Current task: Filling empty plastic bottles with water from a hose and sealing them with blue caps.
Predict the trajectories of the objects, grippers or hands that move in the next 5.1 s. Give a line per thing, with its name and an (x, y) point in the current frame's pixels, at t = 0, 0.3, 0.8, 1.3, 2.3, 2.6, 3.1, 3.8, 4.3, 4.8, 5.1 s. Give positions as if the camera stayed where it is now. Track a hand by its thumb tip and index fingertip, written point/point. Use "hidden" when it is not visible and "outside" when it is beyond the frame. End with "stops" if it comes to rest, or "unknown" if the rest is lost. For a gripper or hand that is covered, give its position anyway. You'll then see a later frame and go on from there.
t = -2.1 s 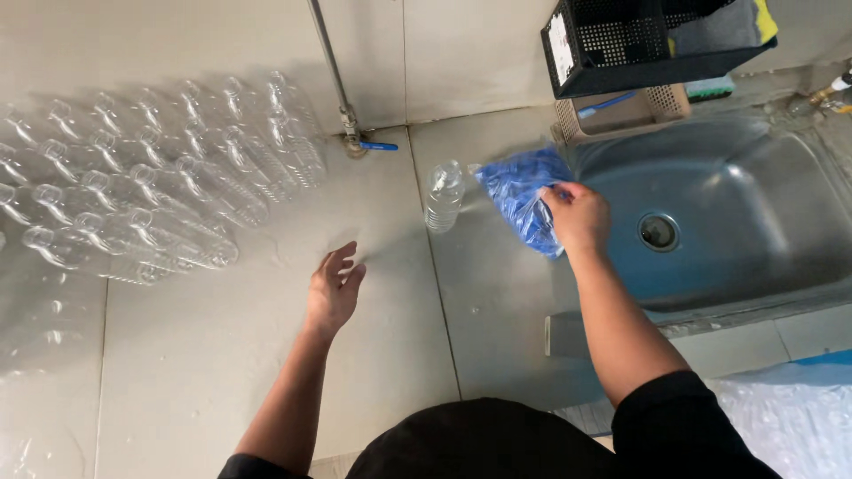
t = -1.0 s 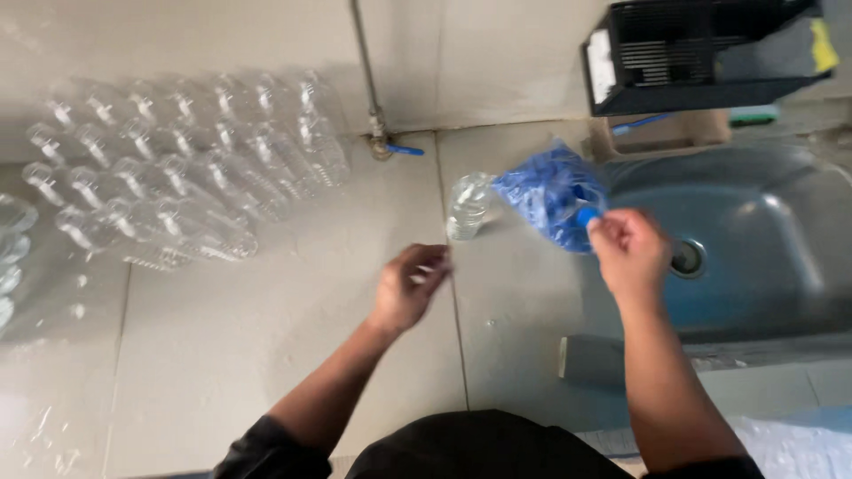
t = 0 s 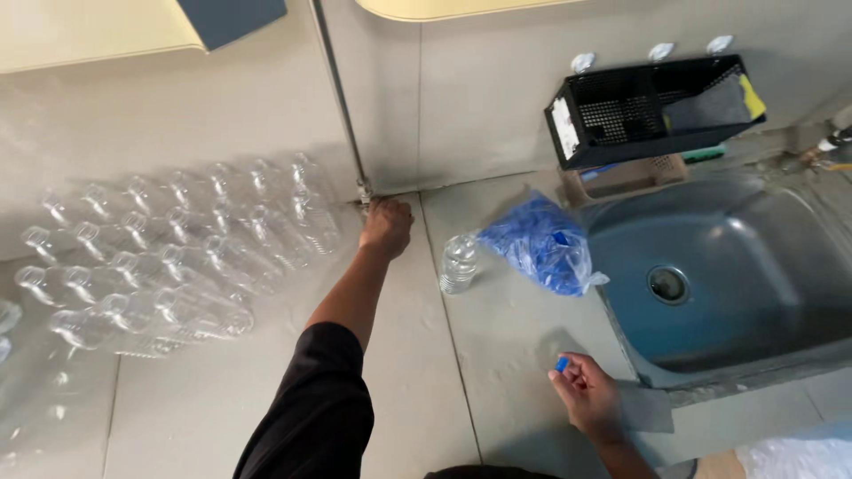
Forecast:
blue bottle cap: (562, 363) (563, 366) (559, 363) (558, 362) (458, 312) (482, 315) (472, 236) (465, 239) (460, 239) hidden hidden
left hand: (413, 219)/(405, 215) (411, 213)/(406, 214) (409, 209)/(402, 214) (409, 209)/(403, 214) (412, 223)/(404, 216) (402, 230)/(412, 199) (488, 279)/(454, 212) (487, 269)/(469, 231) stops
right hand: (555, 373)/(559, 359) (554, 373)/(559, 360) (551, 373)/(554, 358) (551, 372)/(555, 358) (454, 325)/(458, 306) (480, 326)/(477, 307) (480, 246)/(465, 226) (471, 252)/(470, 235) (456, 255)/(469, 227) (453, 224)/(481, 235) (442, 243)/(471, 230)

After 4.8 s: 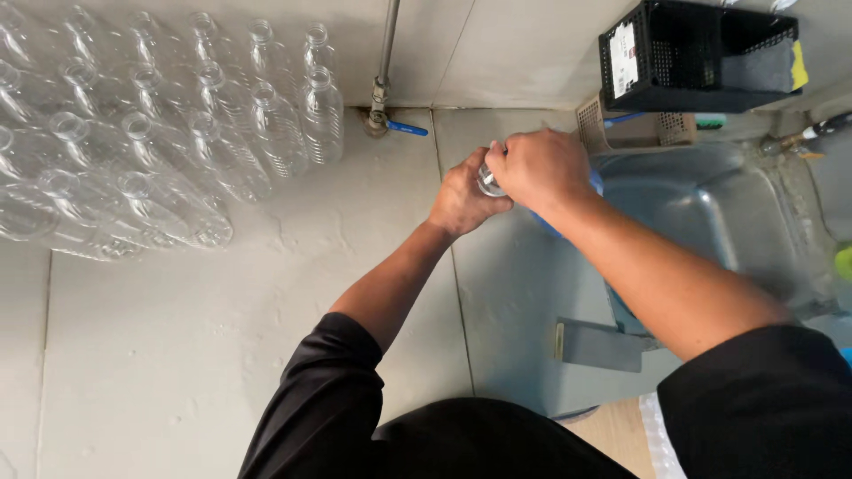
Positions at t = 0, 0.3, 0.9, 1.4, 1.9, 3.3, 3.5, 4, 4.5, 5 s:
clear plastic bottle: (490, 181) (493, 185) (477, 238) (449, 256) (451, 324) hidden hidden hidden hidden hidden
clear plastic bottle: (185, 212) (185, 212) (185, 212) (185, 212) (185, 212) (185, 212) (185, 212) (274, 233) (492, 194) (488, 191)
left hand: (516, 204)/(500, 160) (520, 204)/(501, 163) (434, 220)/(437, 238) (441, 300)/(407, 261) (487, 351)/(444, 299) (25, 350)/(30, 352) (205, 247)/(135, 248) (299, 228)/(244, 230) (444, 139)/(433, 111) (421, 132)/(416, 135)
right hand: (492, 148)/(516, 166) (486, 167)/(516, 157) (523, 205)/(554, 223) (497, 227)/(534, 247) (457, 341)/(498, 334) (424, 346)/(439, 351) (447, 354)/(462, 364) (520, 332)/(530, 327) (473, 225)/(490, 190) (464, 216)/(486, 182)

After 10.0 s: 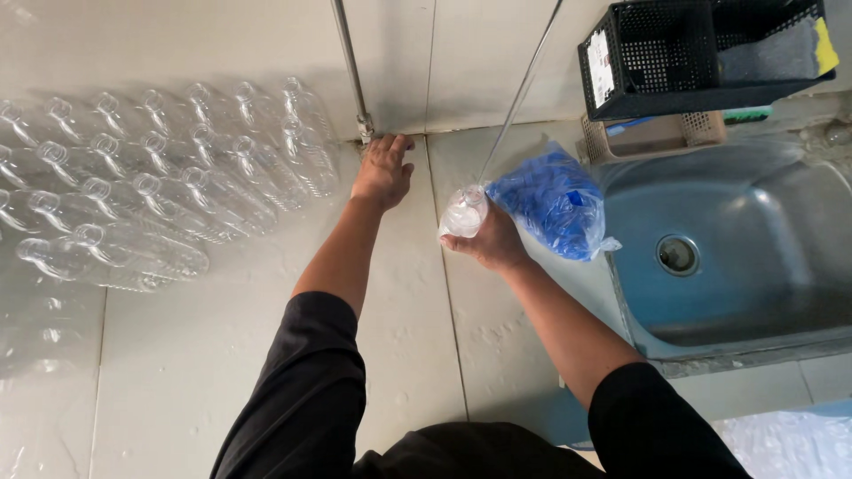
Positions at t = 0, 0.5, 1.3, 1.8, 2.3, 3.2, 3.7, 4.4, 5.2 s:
left hand: (410, 167)/(409, 148) (409, 166)/(408, 148) (409, 167)/(409, 149) (410, 167)/(408, 147) (408, 166)/(408, 148) (411, 169)/(409, 150) (413, 171)/(410, 151) (417, 184)/(415, 155) (401, 252)/(400, 229)
right hand: (445, 242)/(463, 202) (446, 243)/(462, 202) (445, 240)/(462, 201) (445, 241)/(462, 200) (445, 243)/(461, 204) (448, 244)/(462, 203) (445, 244)/(461, 205) (444, 249)/(471, 197) (571, 222)/(570, 204)

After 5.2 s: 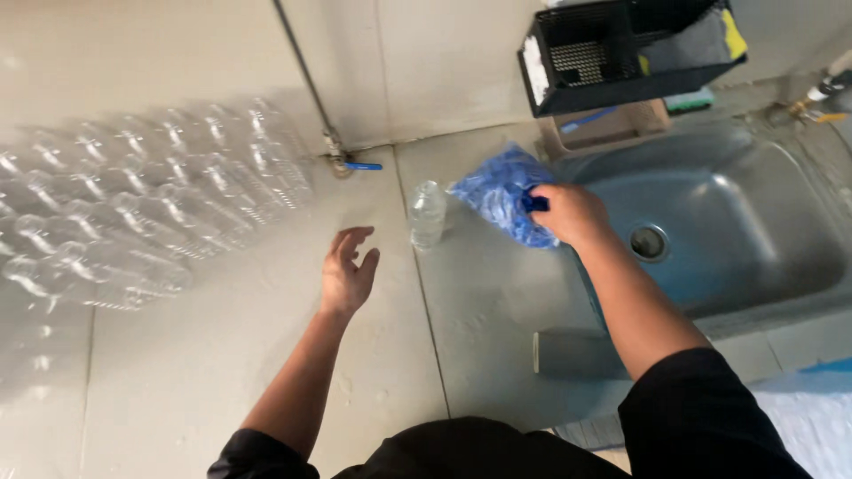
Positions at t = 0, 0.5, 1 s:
blue bottle cap: (537, 204) (551, 183) hidden
left hand: (374, 254)/(372, 232) (373, 263)/(369, 244) (445, 273)/(441, 278)
right hand: (532, 214)/(531, 197) (553, 189)/(554, 177) (451, 283)/(447, 275)

